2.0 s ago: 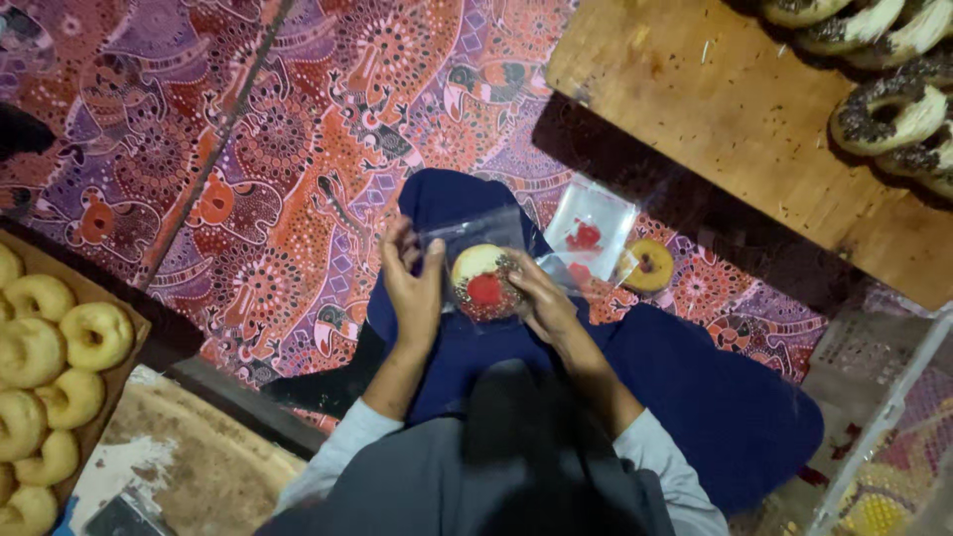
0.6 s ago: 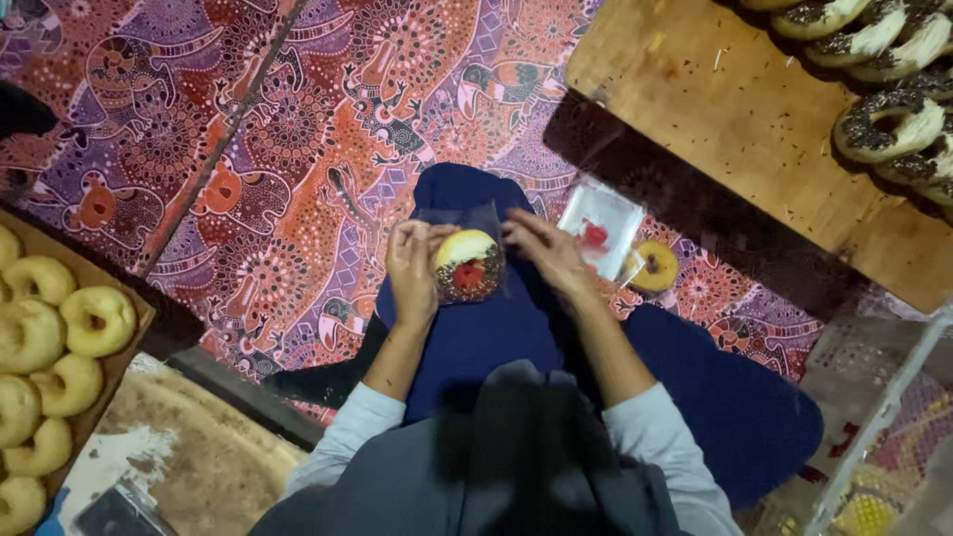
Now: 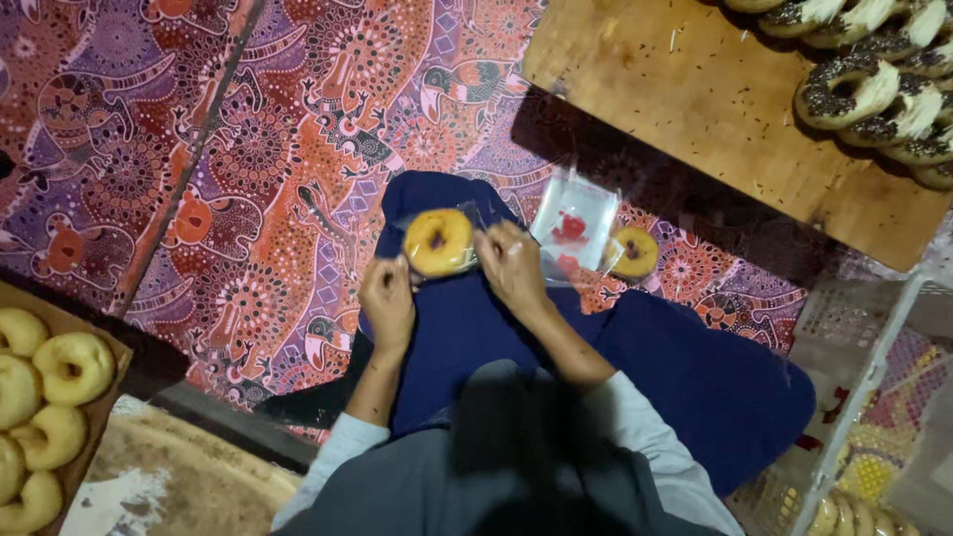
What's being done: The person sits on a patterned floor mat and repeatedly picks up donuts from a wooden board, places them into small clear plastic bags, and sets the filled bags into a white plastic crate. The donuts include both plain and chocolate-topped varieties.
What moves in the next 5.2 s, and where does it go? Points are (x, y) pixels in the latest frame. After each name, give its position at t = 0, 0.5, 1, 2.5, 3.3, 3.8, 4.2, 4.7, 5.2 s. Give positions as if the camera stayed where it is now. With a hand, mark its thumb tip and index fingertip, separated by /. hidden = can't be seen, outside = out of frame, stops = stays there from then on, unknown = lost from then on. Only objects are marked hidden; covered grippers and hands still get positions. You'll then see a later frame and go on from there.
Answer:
bagged chocolate and cream donut: (439, 243) (614, 218) (650, 247) hidden hidden hidden (629, 251) stops
chocolate sprinkle and cream donut: (846, 92) (846, 92) (846, 92) (846, 92) (846, 92) (846, 92) (841, 85) (766, 187) (681, 137)
clear plastic bag with red logo: hidden hidden (580, 209) (610, 255) (707, 177) (746, 118) (697, 111) (658, 90) (708, 115)
left hand: (398, 258)/(399, 278) (570, 225)/(563, 223) (573, 227)/(580, 219) (603, 209)/(606, 200) (678, 195)/(661, 142) (697, 134)/(732, 106) (684, 76)/(687, 66) (605, 62)/(654, 56) (700, 136)/(719, 115)
right hand: (477, 233)/(494, 248) (629, 218)/(620, 216) (652, 242)/(691, 225) (637, 235)/(635, 224) (676, 208)/(714, 155) (712, 176)/(739, 121) (835, 122)/outside (769, 202)/(831, 139) (698, 180)/(777, 118)

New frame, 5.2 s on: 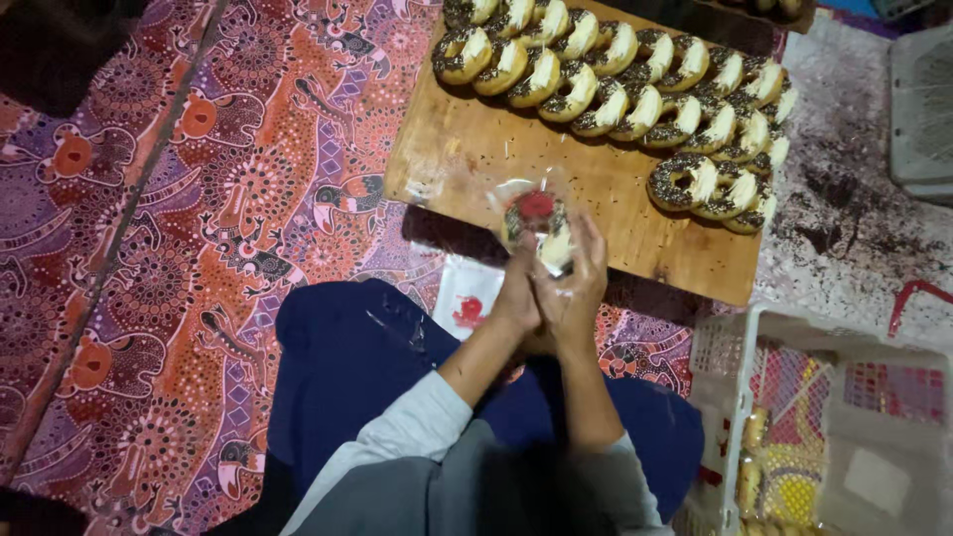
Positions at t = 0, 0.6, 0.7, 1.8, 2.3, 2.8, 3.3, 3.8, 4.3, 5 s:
bagged chocolate and cream donut: (523, 330) (523, 330) (523, 330) (523, 330) (523, 330) (523, 330) (523, 330) (552, 328) (678, 366) (798, 389)
bagged golden donut: (539, 339) (539, 339) (539, 339) (539, 339) (539, 339) (539, 339) (539, 339) (559, 325) (687, 362) (802, 383)
chocolate sprinkle and cream donut: (539, 231) (487, 283) (444, 304) (371, 407) (357, 360) (337, 355) (463, 340) (554, 317) (683, 357) (802, 380)
clear plastic bag with red logo: (533, 217) (482, 274) (441, 296) (378, 395) (363, 347) (342, 351) (464, 339) (553, 317) (680, 357) (802, 380)
left hand: (532, 233)/(550, 214) (502, 351)/(499, 315) (457, 337)/(461, 322) (351, 383)/(360, 375) (288, 330)/(334, 320) (302, 354)/(307, 376) (436, 358)/(437, 356) (542, 319)/(524, 316) (640, 361)/(642, 339) (480, 266)/(475, 261)
right hand: (535, 267)/(573, 216) (496, 302)/(512, 247) (468, 326)/(472, 280) (434, 333)/(431, 316) (384, 336)/(373, 323) (371, 329)/(387, 344) (483, 332)/(480, 329) (567, 317)/(577, 314) (691, 370)/(678, 355) (806, 393)/(817, 381)

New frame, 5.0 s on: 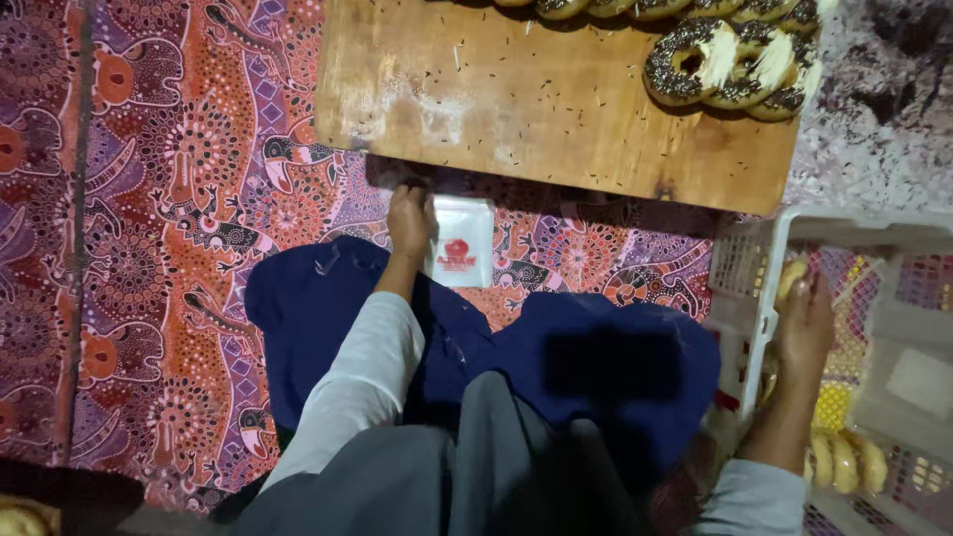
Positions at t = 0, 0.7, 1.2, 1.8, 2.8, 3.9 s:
clear plastic bag with red logo: (459, 241) (481, 278) (489, 274) (486, 277) (522, 250) (509, 226)
left hand: (431, 201)/(425, 197) (455, 235)/(450, 222) (455, 239)/(454, 219) (482, 248)/(484, 239) (499, 230)/(496, 221) (485, 221)/(487, 213)
right hand: (796, 289)/(810, 274) (496, 249)/(487, 241) (493, 267)/(487, 255) (511, 249)/(512, 209) (535, 235)/(530, 227) (518, 239)/(517, 227)

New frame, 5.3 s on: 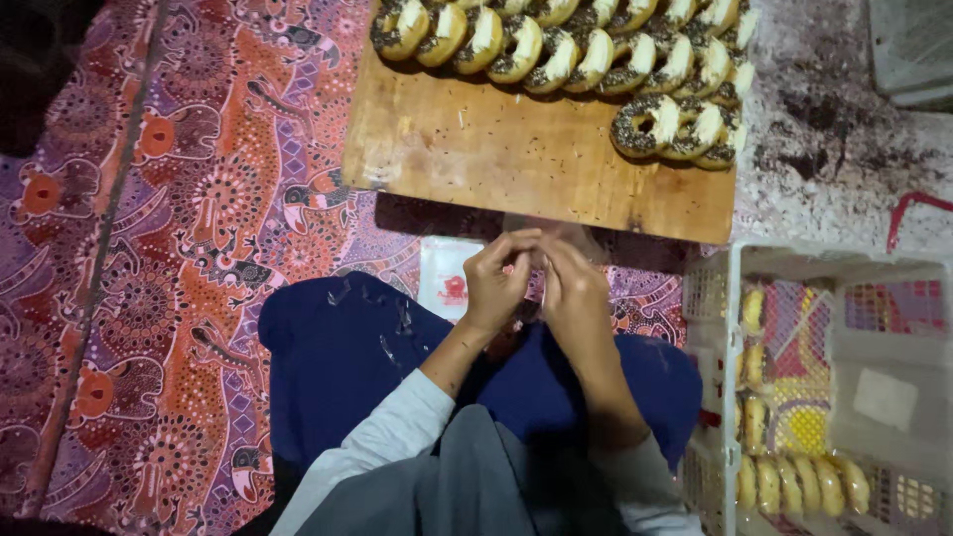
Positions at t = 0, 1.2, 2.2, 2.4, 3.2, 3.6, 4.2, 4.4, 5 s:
chocolate sprinkle and cream donut: (645, 127) (639, 132) (520, 238) (506, 213) (445, 252) (342, 366) (345, 357) (349, 317) (331, 338)
clear plastic bag with red logo: (548, 256) (509, 176) (473, 195) (502, 201) (446, 245) (361, 347) (362, 346) (359, 306) (339, 334)
left hand: (525, 248)/(530, 239) (474, 148)/(493, 148) (440, 184)/(455, 174) (477, 197)/(496, 176) (472, 322)/(466, 284) (322, 336)/(338, 330) (318, 350)/(325, 339) (336, 353)/(337, 333) (284, 348)/(299, 349)
right hand: (550, 267)/(542, 244) (624, 168)/(665, 109) (508, 270)/(549, 225) (502, 249)/(546, 207) (464, 289)/(477, 235) (354, 353)/(354, 349) (407, 290)/(397, 265) (397, 351)/(390, 316) (358, 314)/(360, 320)

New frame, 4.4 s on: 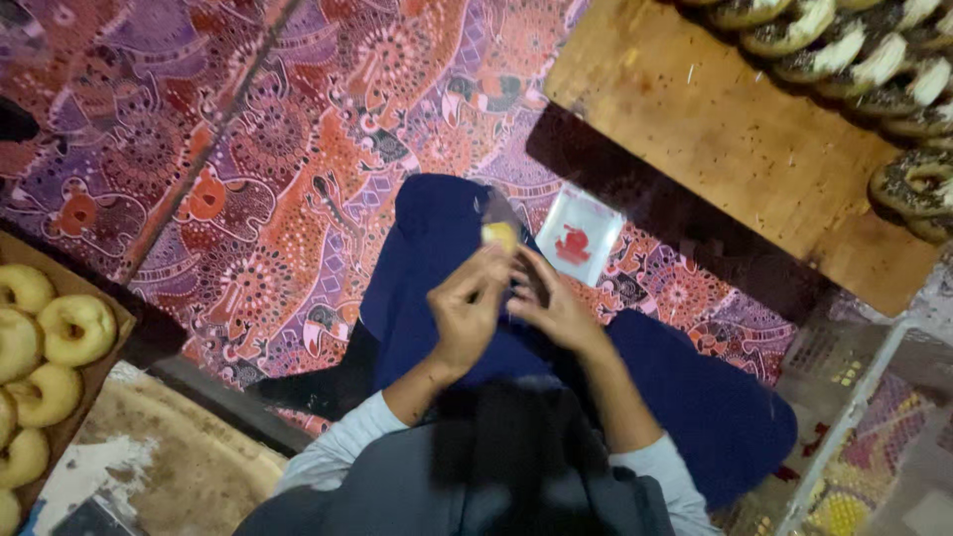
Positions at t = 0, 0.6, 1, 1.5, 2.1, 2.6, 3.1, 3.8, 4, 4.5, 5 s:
chocolate sprinkle and cream donut: (499, 243) (474, 255) (509, 253) (629, 286) hidden hidden (628, 290) stops
chocolate sprinkle and cream donut: (916, 185) (916, 185) (916, 185) (916, 185) (916, 185) (916, 185) (914, 204) (738, 200) (757, 181) (645, 210) (469, 304)
clear plastic bag with red logo: (500, 234) (474, 253) (508, 255) (629, 286) hidden hidden (628, 290) stops
clear plastic bag with red logo: (578, 237) (578, 237) (578, 237) (578, 254) (599, 235) (726, 240) (760, 200) (760, 184) (777, 174) (650, 207) (476, 294)
left hand: (493, 275)/(499, 256) (428, 247)/(438, 253) (481, 265)/(481, 268) (568, 242)/(573, 230) (604, 231)/(600, 198) (682, 270)/(695, 258) (730, 170)/(737, 157) (699, 161)/(737, 141) (740, 213)/(721, 177) (634, 287)/(656, 255) (447, 260)/(455, 250)
right hand: (519, 293)/(522, 256) (516, 244)/(509, 250) (541, 271)/(544, 272) (638, 269)/(667, 257) (610, 237)/(610, 231) (682, 250)/(709, 214) (872, 245)/outside (726, 230)/(812, 196) (732, 205)/(822, 175) (640, 248)/(676, 190) (476, 286)/(477, 277)

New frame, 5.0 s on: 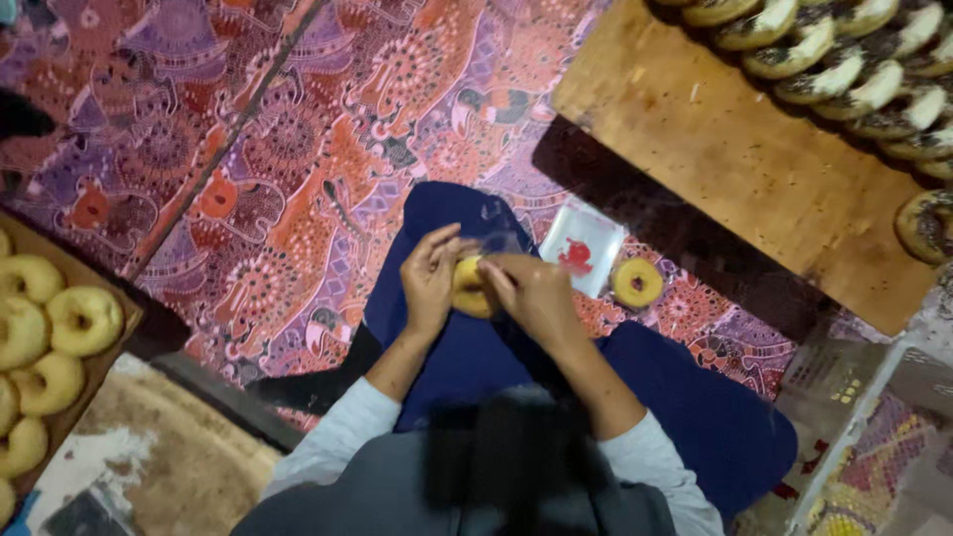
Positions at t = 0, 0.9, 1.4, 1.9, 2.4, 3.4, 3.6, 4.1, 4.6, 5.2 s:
chocolate sprinkle and cream donut: (474, 286) (487, 297) (506, 264) (500, 246) (489, 250) (654, 273) (651, 270) (651, 270) hidden hidden
clear plastic bag with red logo: (481, 275) (487, 289) (506, 264) (500, 246) (489, 251) (654, 273) (651, 270) (651, 270) hidden hidden
clear plastic bag with red logo: (581, 249) (581, 249) (581, 249) (581, 249) (581, 249) (580, 251) (588, 246) (623, 226) (742, 231) (792, 197)
left hand: (453, 242)/(461, 233) (487, 267)/(490, 260) (507, 278)/(494, 255) (457, 249)/(462, 258) (450, 266)/(448, 279) (566, 235)/(576, 221) (582, 236)/(590, 224) (599, 181)/(597, 158) (729, 212)/(732, 183) (762, 146)/(790, 169)
right hand: (481, 266)/(482, 257) (494, 273)/(487, 238) (523, 289)/(523, 253) (550, 232)/(534, 244) (535, 261)/(537, 274) (659, 236)/(679, 235) (636, 217)/(661, 223) (691, 214)/(708, 193) (723, 273)/(753, 236) (916, 257)/outside

